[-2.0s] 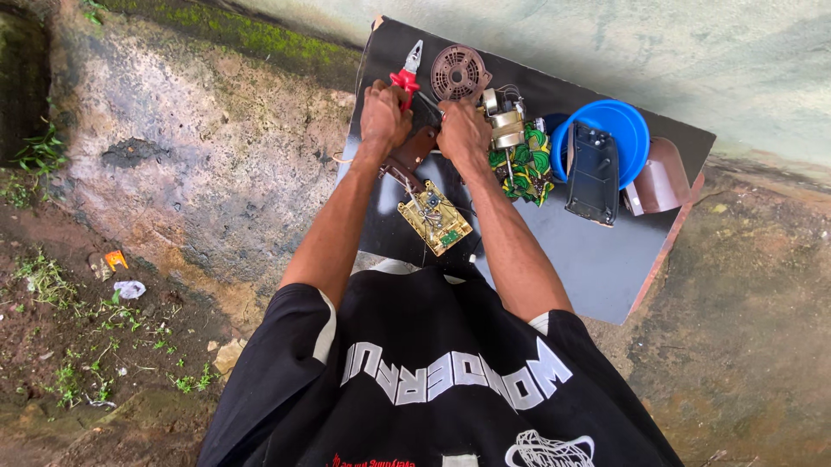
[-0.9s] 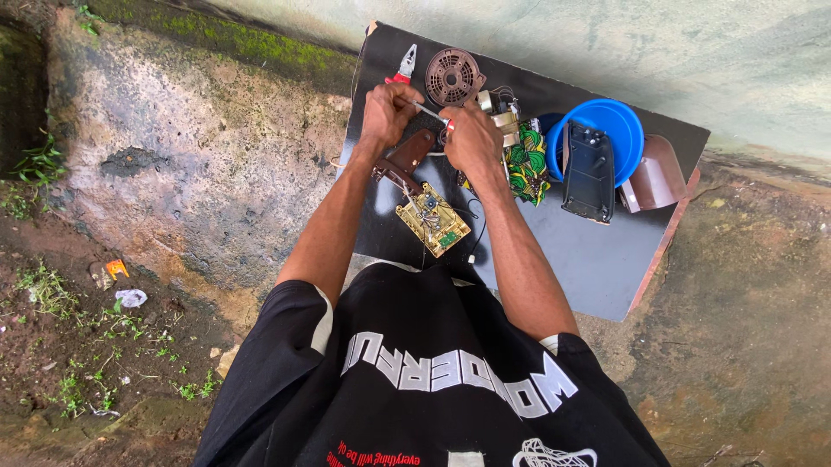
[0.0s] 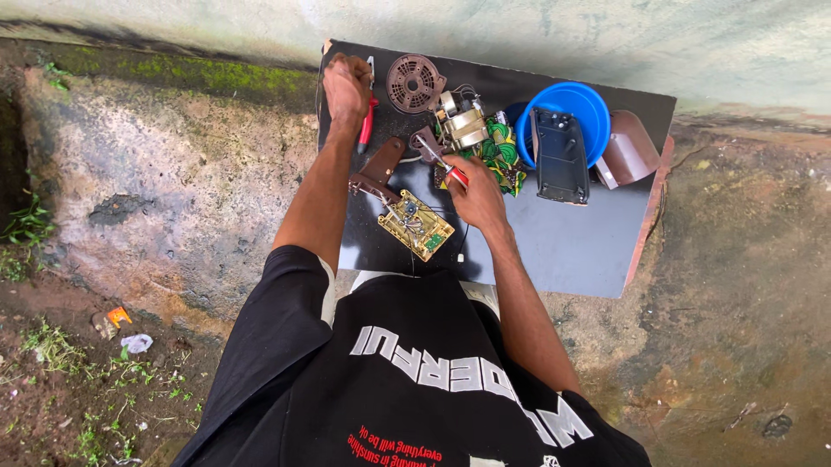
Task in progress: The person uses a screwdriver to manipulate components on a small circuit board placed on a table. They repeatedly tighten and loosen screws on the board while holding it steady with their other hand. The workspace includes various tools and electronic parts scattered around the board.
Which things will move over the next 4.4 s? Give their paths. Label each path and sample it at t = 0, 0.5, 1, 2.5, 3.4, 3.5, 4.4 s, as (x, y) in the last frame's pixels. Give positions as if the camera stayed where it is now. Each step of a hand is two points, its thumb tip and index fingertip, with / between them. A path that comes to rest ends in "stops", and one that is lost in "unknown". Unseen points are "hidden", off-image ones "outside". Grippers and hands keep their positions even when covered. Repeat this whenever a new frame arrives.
red and white screwdriver: (449, 169) (452, 180) (440, 193) (454, 205) (463, 220) stops
left hand: (360, 78)/(367, 74) (351, 82)/(356, 73) (382, 177)/(377, 184) (400, 196)/(402, 190) (398, 209)/(398, 201) (397, 205)/(398, 197) (396, 202)/(393, 203)
right hand: (449, 179)/(446, 159) (445, 189)/(446, 166) (425, 200)/(431, 188) (436, 214)/(440, 204) (451, 229)/(455, 221) stops

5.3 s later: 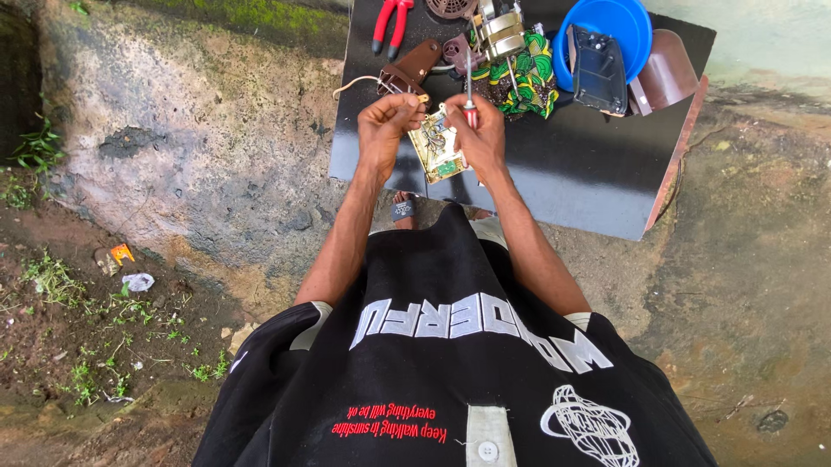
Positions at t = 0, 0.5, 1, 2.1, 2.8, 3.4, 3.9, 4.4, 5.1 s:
red and white screwdriver: (470, 109) (476, 106) (479, 107) (479, 132) (492, 137) (461, 100) (460, 94) (453, 87) (480, 95)
brown plastic bracket: (409, 70) (409, 70) (409, 70) (409, 70) (411, 65) (397, 55) (396, 52) (405, 50) (405, 50)
small gold plastic piece: (423, 99) (434, 101) (446, 104) hidden hidden hidden hidden hidden hidden
left hand: (414, 103)/(417, 100) (437, 98)/(437, 104) (438, 98)/(437, 98) (410, 120)/(402, 113) (425, 80)/(398, 94) (405, 74)/(392, 82) (403, 78)/(388, 79) (401, 95)/(381, 92) (429, 84)/(422, 74)
right hand: (448, 109)/(447, 105) (448, 110)/(449, 104) (446, 113)/(451, 93) (462, 131)/(461, 126) (475, 135)/(476, 133) (455, 105)/(457, 78) (460, 111)/(456, 89) (451, 100)/(452, 81) (462, 85)/(463, 87)

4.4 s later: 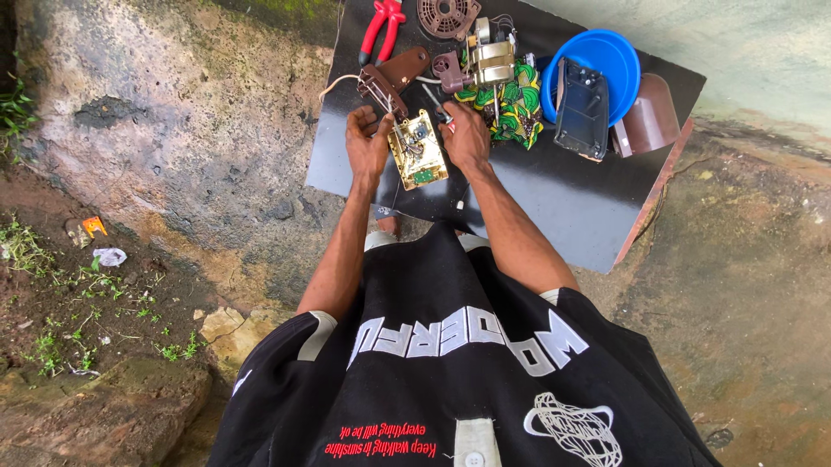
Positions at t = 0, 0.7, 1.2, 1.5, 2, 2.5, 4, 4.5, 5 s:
red and white screwdriver: (444, 114) (471, 125) (478, 148) (490, 140) (476, 142) (474, 140) (473, 69) (476, 119) (464, 118)
small black round knob: hidden hidden (460, 125) (453, 123) (445, 138) hidden (403, 79) (399, 89) (397, 88)
left hand: (390, 117)/(370, 110) (418, 116)/(411, 104) (453, 121)/(456, 112) (448, 127)/(453, 107) (441, 125)/(438, 130) (444, 119)/(445, 119) (399, 85)/(399, 73) (396, 82)/(395, 74) (391, 87)/(396, 77)
right hand: (440, 127)/(443, 109) (453, 114)/(454, 115) (473, 126)/(467, 119) (473, 122)/(469, 121) (450, 133)/(451, 132) (448, 130)/(453, 128) (452, 61)/(456, 57) (459, 91)/(474, 101) (459, 84)/(480, 94)

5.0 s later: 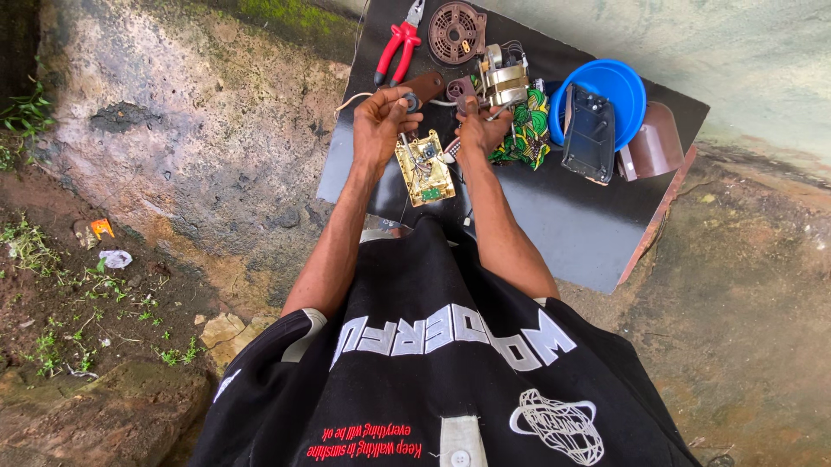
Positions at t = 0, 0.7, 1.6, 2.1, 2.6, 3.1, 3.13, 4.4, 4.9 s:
red and white screwdriver: (473, 131) (488, 148) (485, 153) (479, 158) (458, 179) (461, 177) (460, 178) (465, 134) (455, 121)
gold panel with circuit board: (425, 169) (425, 169) (425, 169) (425, 169) (418, 190) (423, 188) (423, 188) (390, 158) (399, 156)
brown plastic bracket: (421, 88) (421, 88) (421, 88) (421, 88) (421, 88) (421, 88) (421, 88) (432, 104) (418, 93)
small black round knob: (410, 101) (439, 41) (447, 33) (447, 33) hidden hidden hidden hidden hidden
left hand: (404, 100)/(409, 90) (434, 41)/(430, 37) (401, 60)/(394, 55) (397, 120)/(390, 121) (408, 170)/(397, 160) (406, 167)/(408, 163) (406, 166)/(408, 164) (376, 136)/(369, 123) (378, 138)/(382, 139)
right hand: (469, 98)/(490, 108) (474, 129)/(483, 129) (467, 141)/(472, 135) (456, 146)/(469, 150) (437, 177)/(440, 169) (446, 171)/(443, 167) (444, 172)/(443, 167) (455, 132)/(460, 128) (437, 119)/(447, 113)

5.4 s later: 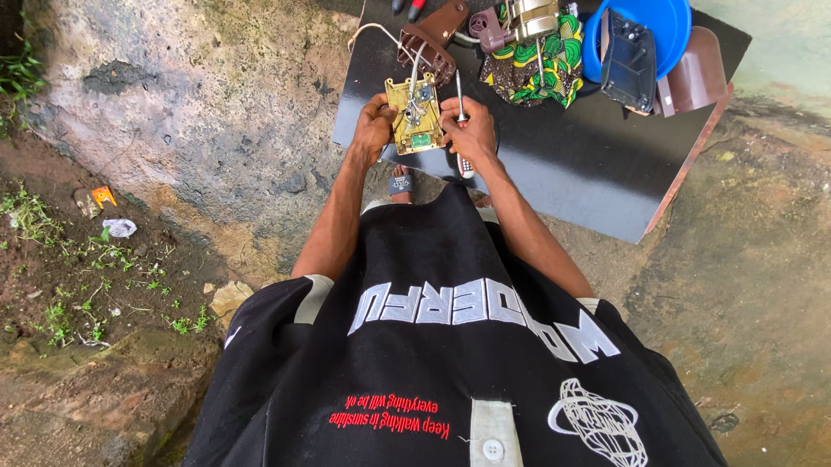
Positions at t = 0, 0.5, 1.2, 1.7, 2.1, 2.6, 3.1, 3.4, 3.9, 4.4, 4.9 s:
red and white screwdriver: (462, 122) (459, 128) (455, 122) (454, 121) (460, 116) (467, 114) (467, 108) (467, 97) (459, 96) (457, 101) (452, 95)
left hand: (395, 109)/(401, 103) (397, 109)/(403, 98) (397, 106)/(405, 99) (398, 107)/(406, 99) (404, 111)/(404, 97) (410, 99)/(407, 105) (418, 104)/(404, 100) (410, 104)/(404, 103) (395, 100)/(395, 106) stops
right hand: (443, 121)/(443, 108) (439, 130)/(443, 116) (433, 125)/(436, 91) (432, 122)/(437, 86) (441, 119)/(443, 91) (460, 127)/(457, 94) (462, 120)/(464, 102) (460, 105)/(466, 87) (450, 102)/(456, 88) (458, 92)/(469, 105) (447, 98)/(453, 93)

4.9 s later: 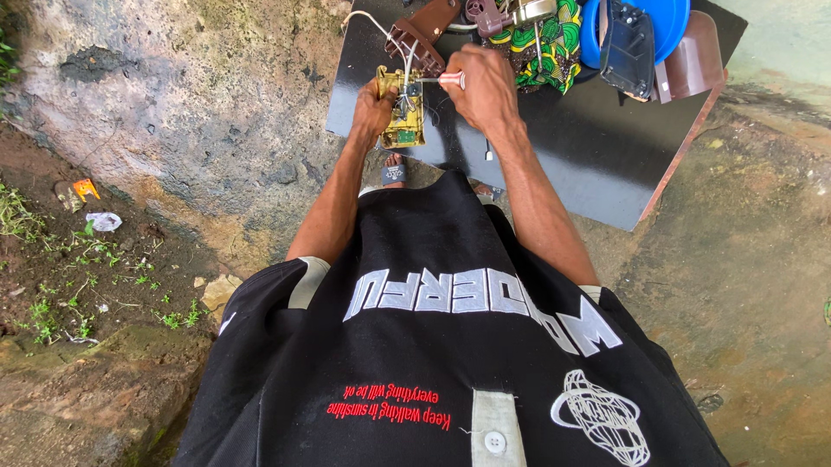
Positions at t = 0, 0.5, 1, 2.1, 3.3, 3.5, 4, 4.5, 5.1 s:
right hand: (447, 83)/(453, 78) (437, 75)/(458, 68) (449, 75)/(458, 78) (454, 90)/(452, 59) (442, 84)/(451, 59) (441, 69)/(456, 55) (435, 87)/(456, 54) (462, 98)/(456, 77) (458, 101)/(461, 82)

